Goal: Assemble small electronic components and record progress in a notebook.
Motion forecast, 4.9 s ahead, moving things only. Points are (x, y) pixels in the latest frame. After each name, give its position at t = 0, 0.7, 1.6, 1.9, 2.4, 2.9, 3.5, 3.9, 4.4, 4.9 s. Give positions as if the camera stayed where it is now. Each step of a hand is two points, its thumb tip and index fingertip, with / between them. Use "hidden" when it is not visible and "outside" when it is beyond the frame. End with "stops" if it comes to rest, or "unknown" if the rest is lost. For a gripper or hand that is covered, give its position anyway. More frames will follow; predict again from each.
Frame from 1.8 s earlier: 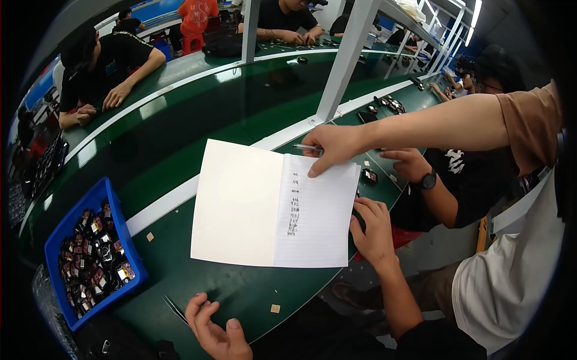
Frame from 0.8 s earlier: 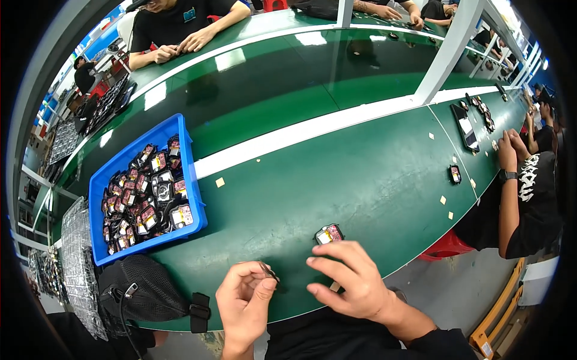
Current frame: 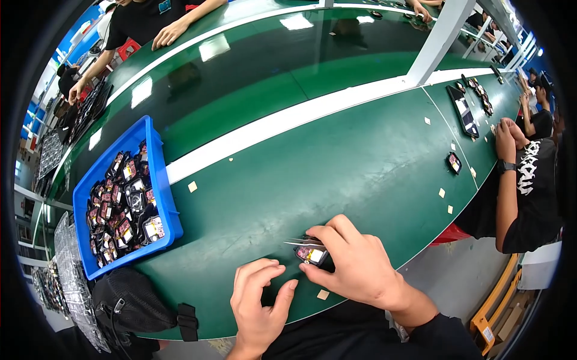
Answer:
metal tweezers: (307, 243) (297, 284) (288, 277) stops
small black electronic module: (312, 254) (295, 296) (269, 291) (273, 292) stops
left hand: (294, 282)/(280, 269) (301, 295)/(294, 293) (274, 318)/(261, 268) (281, 318)/(267, 269) (281, 313)/(268, 266) (285, 309)/(268, 265) (286, 310)/(268, 265) (287, 310)/(269, 265) (279, 309)/(268, 266) (289, 312)/(270, 265)
right hand: (306, 268)/(312, 235) (297, 307)/(288, 297) (305, 279)/(302, 269) (306, 279)/(305, 269) (305, 280)/(305, 270) (305, 279)/(305, 269) (305, 279)/(307, 269) (307, 280)/(308, 270) stops

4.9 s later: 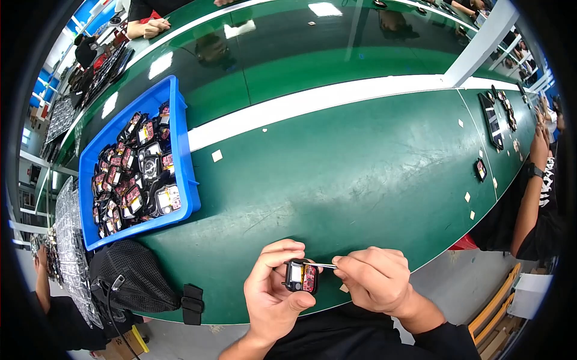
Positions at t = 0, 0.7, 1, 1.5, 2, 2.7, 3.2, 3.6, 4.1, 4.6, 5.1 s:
metal tweezers: (325, 265) (324, 265) (321, 264) (349, 257) (351, 251) (475, 180) (423, 208) (377, 274) (350, 276) (331, 264) (334, 265)
small black electronic module: (302, 276) (303, 276) (303, 274) (295, 292) (154, 239) hidden hidden hidden hidden hidden hidden
small black electronic module: (481, 169) (481, 169) (481, 169) (481, 169) (481, 169) (475, 172) (423, 209) (368, 270) (324, 274) (317, 273) (318, 274)
left hand: (316, 304)/(297, 250) (320, 302)/(298, 250) (324, 300)/(298, 249) (311, 332)/(292, 266) (171, 245)/(137, 226) (154, 232)/(130, 211) (345, 278)/(338, 256) (358, 296)/(337, 252) (317, 301)/(308, 251) (304, 295)/(301, 250) (308, 297)/(307, 250)
right hand: (336, 267)/(339, 262) (337, 268)/(338, 262) (337, 267)/(334, 261) (344, 259)/(347, 250) (349, 257)/(350, 245) (469, 181)/(477, 174) (401, 214)/(423, 189) (350, 298)/(375, 242) (326, 314)/(346, 258) (348, 267)/(336, 252) (352, 267)/(341, 254)

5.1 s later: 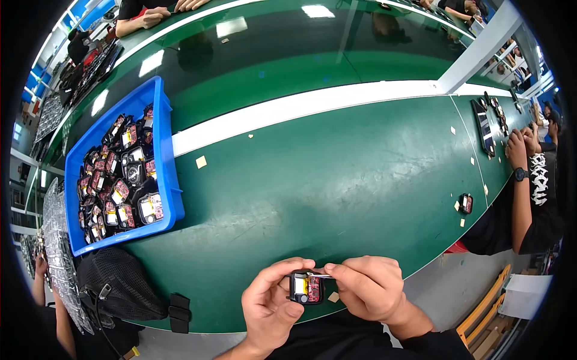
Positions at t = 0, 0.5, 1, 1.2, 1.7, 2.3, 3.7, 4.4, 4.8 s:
metal tweezers: (322, 275) (323, 274) (320, 271) (330, 269) (466, 204) (394, 234) (312, 278) (315, 281) (316, 281)
small black electronic module: (465, 203) (465, 203) (465, 203) (465, 203) (461, 205) (386, 238) (293, 289) (296, 294) (297, 293)
left hand: (295, 309)/(294, 260) (302, 309)/(295, 261) (306, 303)/(295, 259) (287, 311)/(272, 259) (123, 216)/(112, 208) (291, 285)/(272, 263) (309, 311)/(280, 265) (311, 314)/(287, 265) (309, 313)/(285, 263)
right hand: (340, 277)/(329, 265) (342, 277)/(330, 266) (338, 274)/(328, 262) (347, 271)/(339, 257) (458, 206)/(468, 200) (380, 243)/(395, 226) (319, 284)/(327, 274) (324, 285)/(328, 277) (324, 285)/(328, 276)

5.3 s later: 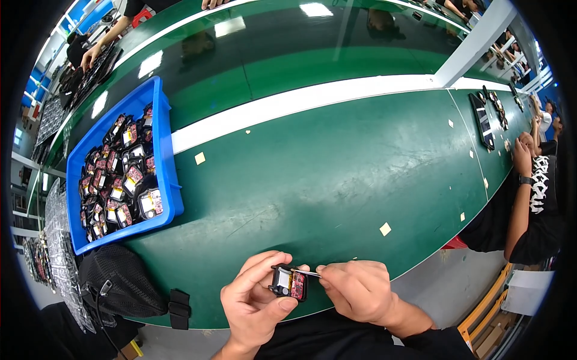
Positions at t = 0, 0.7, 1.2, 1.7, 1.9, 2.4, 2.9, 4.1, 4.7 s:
metal tweezers: (310, 274) (323, 270) (329, 277) (334, 268) (336, 265) (340, 256) (336, 274) (319, 266) (321, 264)
small black electronic module: (289, 283) (183, 243) (122, 210) hidden hidden hidden hidden hidden hidden
small black electronic module: hidden hidden (480, 159) (469, 157) (434, 168) (344, 248) (311, 282) (301, 276) (305, 277)
left hand: (301, 302)/(281, 253) (206, 256)/(158, 225) (122, 211)/(111, 201) (245, 266)/(228, 245) (310, 286)/(302, 267) (319, 288)/(308, 264) (312, 306)/(300, 255) (308, 296)/(287, 254) (312, 300)/(287, 253)
right hand: (322, 276)/(322, 268) (326, 276)/(330, 268) (335, 272)/(340, 263) (452, 170)/(467, 162) (415, 186)/(432, 174) (326, 267)/(343, 244) (320, 293)/(330, 261) (328, 269)/(330, 257) (327, 268)/(332, 257)

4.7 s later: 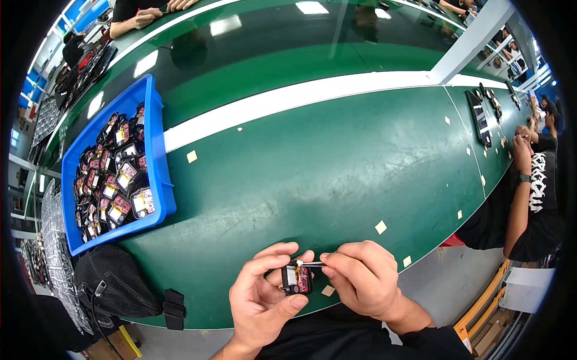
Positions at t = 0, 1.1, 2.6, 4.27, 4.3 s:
metal tweezers: (316, 264) (314, 264) (346, 277) (316, 270) (316, 271)
small black electronic module: (297, 278) (293, 278) (309, 305) (292, 293) (293, 293)
left hand: (306, 301)/(280, 253) (306, 302)/(282, 253) (313, 327)/(285, 287) (301, 313)/(282, 262) (301, 312)/(283, 262)
right hand: (322, 268)/(326, 257) (321, 268)/(326, 255) (319, 290)/(310, 272) (322, 277)/(317, 259) (322, 276)/(318, 259)

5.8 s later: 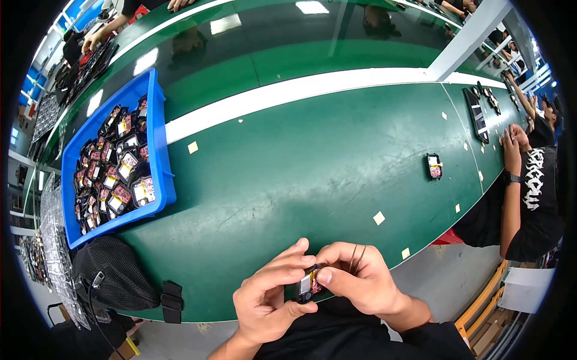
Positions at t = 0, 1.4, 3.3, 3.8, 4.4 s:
metal tweezers: (355, 261) (375, 276) (317, 259) stops
small black electronic module: (434, 166) (357, 262) (303, 268) stops
left hand: (320, 310)/(301, 272) (314, 301)/(298, 254) (306, 300)/(294, 245) (306, 296)/(292, 242) (306, 291)/(290, 243)
right hand: (322, 273)/(311, 270) (335, 276)/(355, 237) (328, 263)/(324, 252) (332, 266)/(324, 251) (330, 265)/(318, 250)

